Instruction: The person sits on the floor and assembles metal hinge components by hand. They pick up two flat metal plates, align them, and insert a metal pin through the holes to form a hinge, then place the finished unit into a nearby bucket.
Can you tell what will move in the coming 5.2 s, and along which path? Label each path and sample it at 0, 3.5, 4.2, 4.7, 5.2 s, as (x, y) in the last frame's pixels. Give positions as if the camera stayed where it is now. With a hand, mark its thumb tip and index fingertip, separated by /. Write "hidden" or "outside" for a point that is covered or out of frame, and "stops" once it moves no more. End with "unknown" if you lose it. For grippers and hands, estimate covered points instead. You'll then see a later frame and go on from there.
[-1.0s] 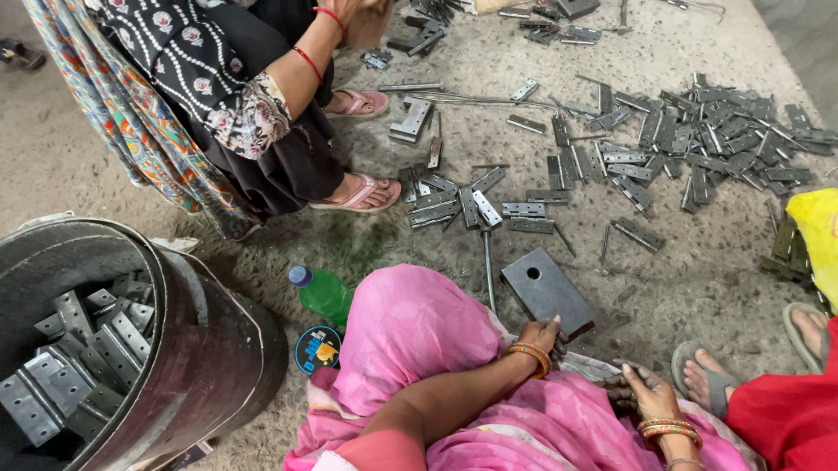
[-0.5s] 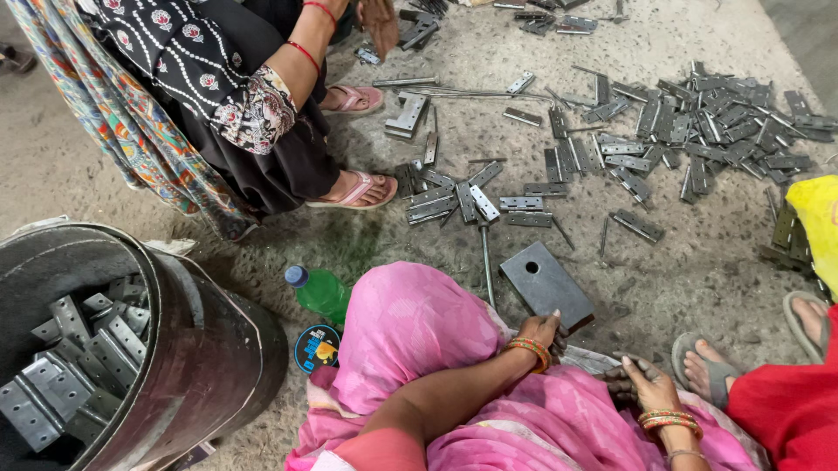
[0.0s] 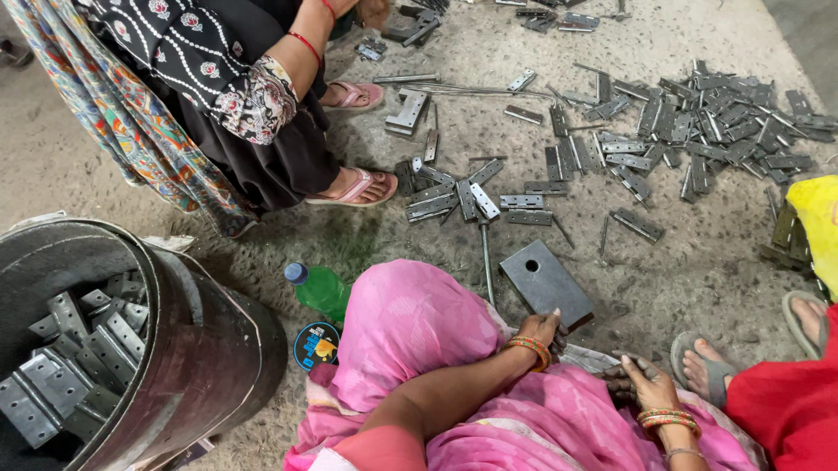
left hand: (558, 306)/(567, 330) (571, 292)/(584, 324) (567, 291)/(579, 323) stops

